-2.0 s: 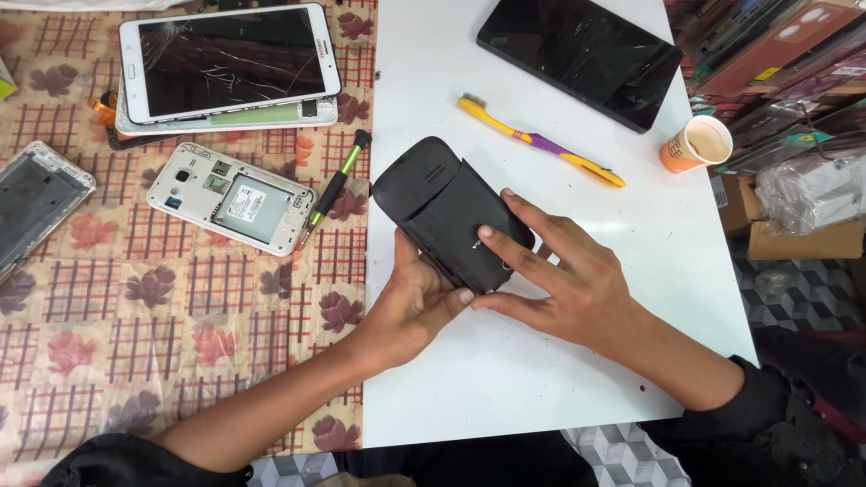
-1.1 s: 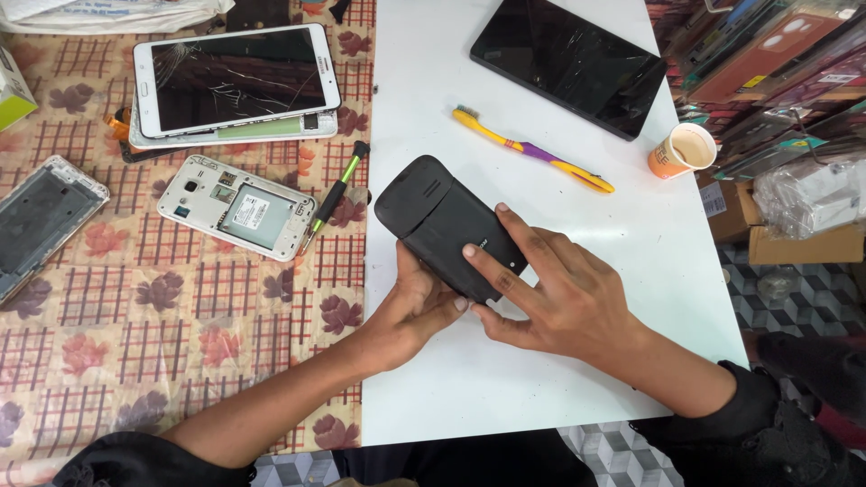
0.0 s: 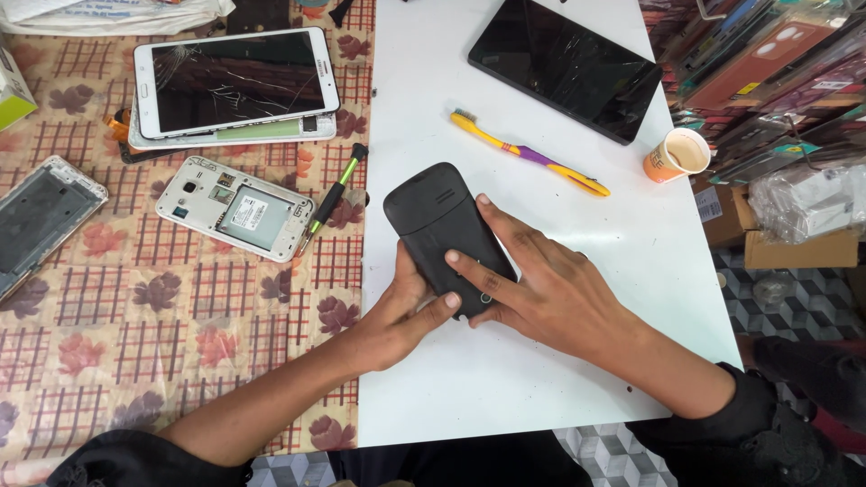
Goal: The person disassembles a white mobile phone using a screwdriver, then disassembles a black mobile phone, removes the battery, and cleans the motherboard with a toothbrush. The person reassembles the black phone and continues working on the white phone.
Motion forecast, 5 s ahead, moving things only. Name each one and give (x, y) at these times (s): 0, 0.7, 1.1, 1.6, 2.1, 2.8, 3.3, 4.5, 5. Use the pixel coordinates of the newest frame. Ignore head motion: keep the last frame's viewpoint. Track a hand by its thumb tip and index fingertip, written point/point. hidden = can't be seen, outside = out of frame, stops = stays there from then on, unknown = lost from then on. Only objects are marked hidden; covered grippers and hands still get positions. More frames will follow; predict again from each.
black mobile phone: (449, 241) (456, 248) (487, 276) (487, 293) (480, 303) (482, 302) (486, 295) (466, 289) (476, 303)
left hand: (456, 294)/(434, 218) (443, 271)/(449, 236) (453, 295)/(470, 260) (478, 330)/(483, 311) (476, 334)/(471, 304) (447, 285)/(471, 261) (465, 304)/(474, 252) (456, 311)/(463, 240) (456, 311)/(454, 275)
right hand: (476, 324)/(445, 257) (460, 339)/(446, 268) (493, 337)/(484, 325) (509, 296)/(500, 298) (486, 310)/(493, 296) (508, 304)/(507, 291) (515, 309)/(497, 313) (478, 336)/(465, 305) (493, 299)/(475, 290)

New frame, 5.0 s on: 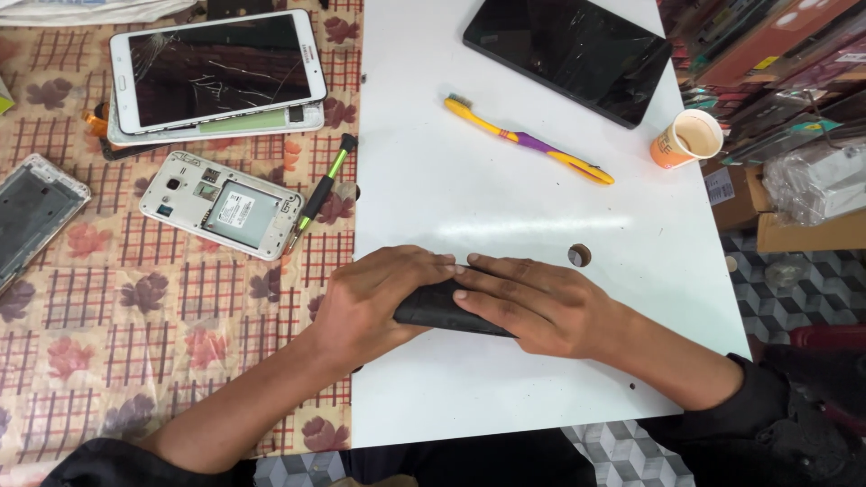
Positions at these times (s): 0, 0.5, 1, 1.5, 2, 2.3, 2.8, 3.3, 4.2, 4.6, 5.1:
black mobile phone: (467, 300) (460, 254) (455, 254) (463, 272) (378, 260) (186, 295) (174, 301) (184, 317) stops
white phone with open back: (221, 204) (221, 204) (221, 204) (221, 204) (221, 204) (221, 204) (221, 204) (219, 201) (475, 283) (474, 277) (471, 271)
green and black screwdriver: (321, 192) (321, 192) (321, 192) (321, 192) (321, 192) (321, 192) (321, 192) (321, 192) (556, 286) (549, 288) (518, 290)
left hand: (448, 308)/(444, 271) (445, 266)/(420, 248) (443, 264)/(414, 256) (453, 302)/(454, 248) (340, 261)/(358, 234) (184, 305)/(175, 269) (256, 323)/(168, 285) (339, 225)/(287, 168) (508, 326)/(505, 252) (497, 312)/(498, 226) (491, 306)/(492, 223)
right hand: (486, 294)/(466, 287) (496, 261)/(502, 231) (492, 265)/(499, 252) (493, 264)/(490, 241) (503, 248)/(504, 210) (511, 242)/(509, 210) (514, 241)/(511, 214) (513, 241)/(509, 213) (592, 261)/(585, 237) (553, 279)/(571, 248) (527, 315)/(517, 265)

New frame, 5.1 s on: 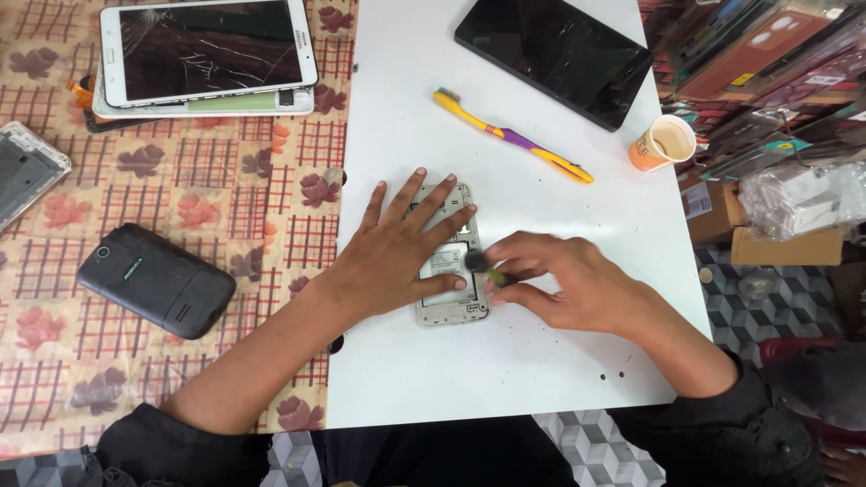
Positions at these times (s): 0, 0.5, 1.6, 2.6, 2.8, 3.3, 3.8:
green and black screwdriver: (490, 273) (501, 291) (514, 291) (518, 288) (510, 289) (509, 288) (522, 291)
right hand: (497, 297)/(488, 247) (493, 322)/(516, 285) (518, 306)/(526, 287) (523, 310)/(541, 283) (516, 308)/(530, 282) (514, 321)/(520, 286) (511, 319)/(533, 277)

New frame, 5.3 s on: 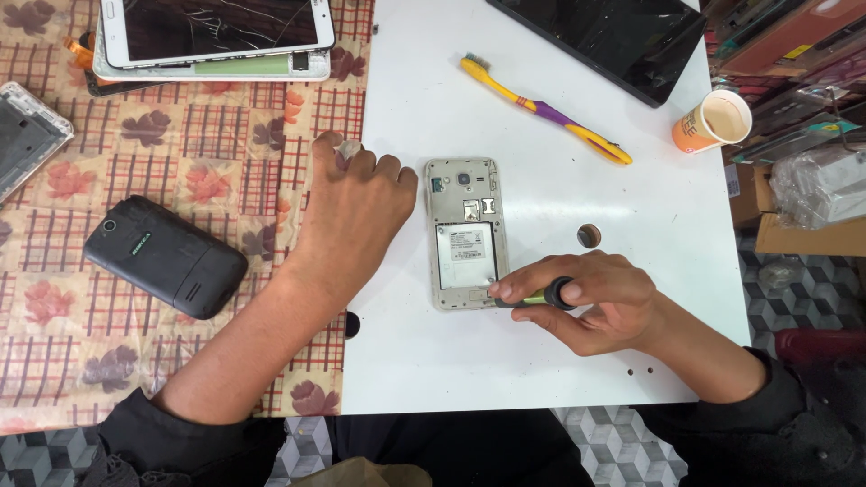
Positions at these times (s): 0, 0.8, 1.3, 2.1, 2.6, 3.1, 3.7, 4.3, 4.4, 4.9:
left hand: (365, 200)/(383, 196) (470, 277)/(463, 189) stops
right hand: (520, 318)/(547, 280) (526, 335)/(552, 307) (529, 317)/(549, 302) (519, 318)/(553, 282) (515, 320)/(545, 288) (515, 319)/(543, 297) (510, 322)/(538, 304) (529, 319)/(550, 301) (532, 328)/(546, 312) (527, 319)/(558, 293)

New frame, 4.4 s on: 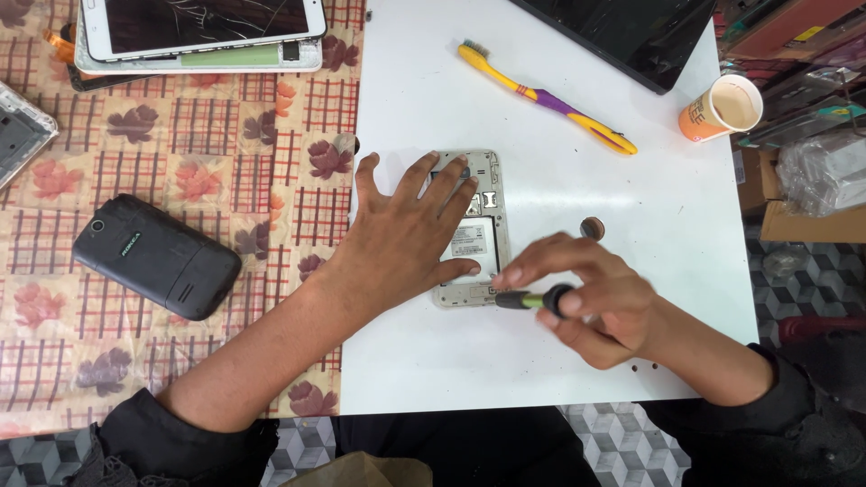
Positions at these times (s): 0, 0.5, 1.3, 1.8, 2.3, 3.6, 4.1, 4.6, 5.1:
green and black screwdriver: (530, 299) (534, 298) (576, 275) (571, 268) (549, 277) (512, 324) (527, 312) (523, 311) (526, 303)
left hand: (471, 271)/(463, 185) (472, 272)/(464, 185) (476, 303)/(491, 256) (369, 196)/(389, 195) (370, 192)/(401, 176) (465, 290)/(485, 216) stops
right hand: (536, 325)/(551, 310) (531, 315)/(564, 290) (622, 281)/(550, 281) (526, 280)/(623, 239) (511, 291)/(589, 246) (495, 333)/(537, 332) (523, 320)/(555, 306) (517, 326)/(557, 311) (525, 334)/(553, 313)

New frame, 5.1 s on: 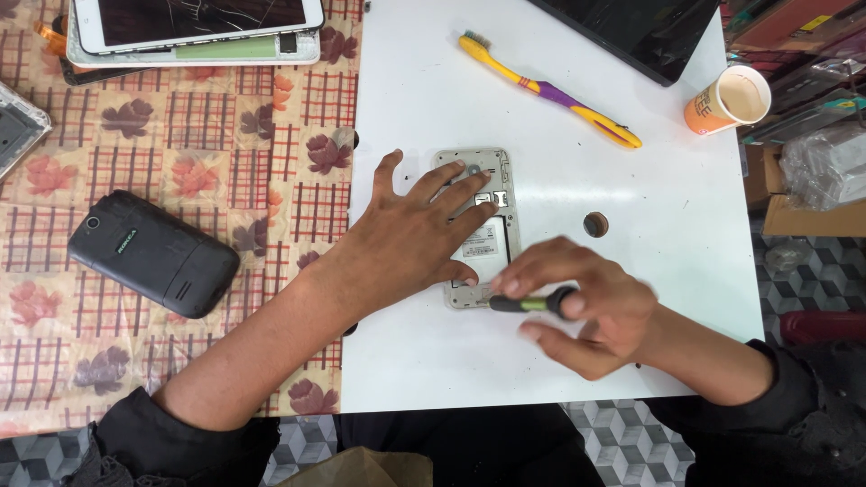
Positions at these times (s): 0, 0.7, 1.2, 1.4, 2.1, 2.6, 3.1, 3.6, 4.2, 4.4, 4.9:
right hand: (526, 333)/(556, 315) (524, 325)/(556, 320) (538, 316)/(569, 294) (530, 317)/(560, 305) (517, 321)/(555, 301) (515, 327)/(559, 302) (526, 314)/(553, 297) (509, 326)/(551, 310) (512, 322)/(577, 314) (511, 323)/(570, 318) (525, 318)/(569, 301)

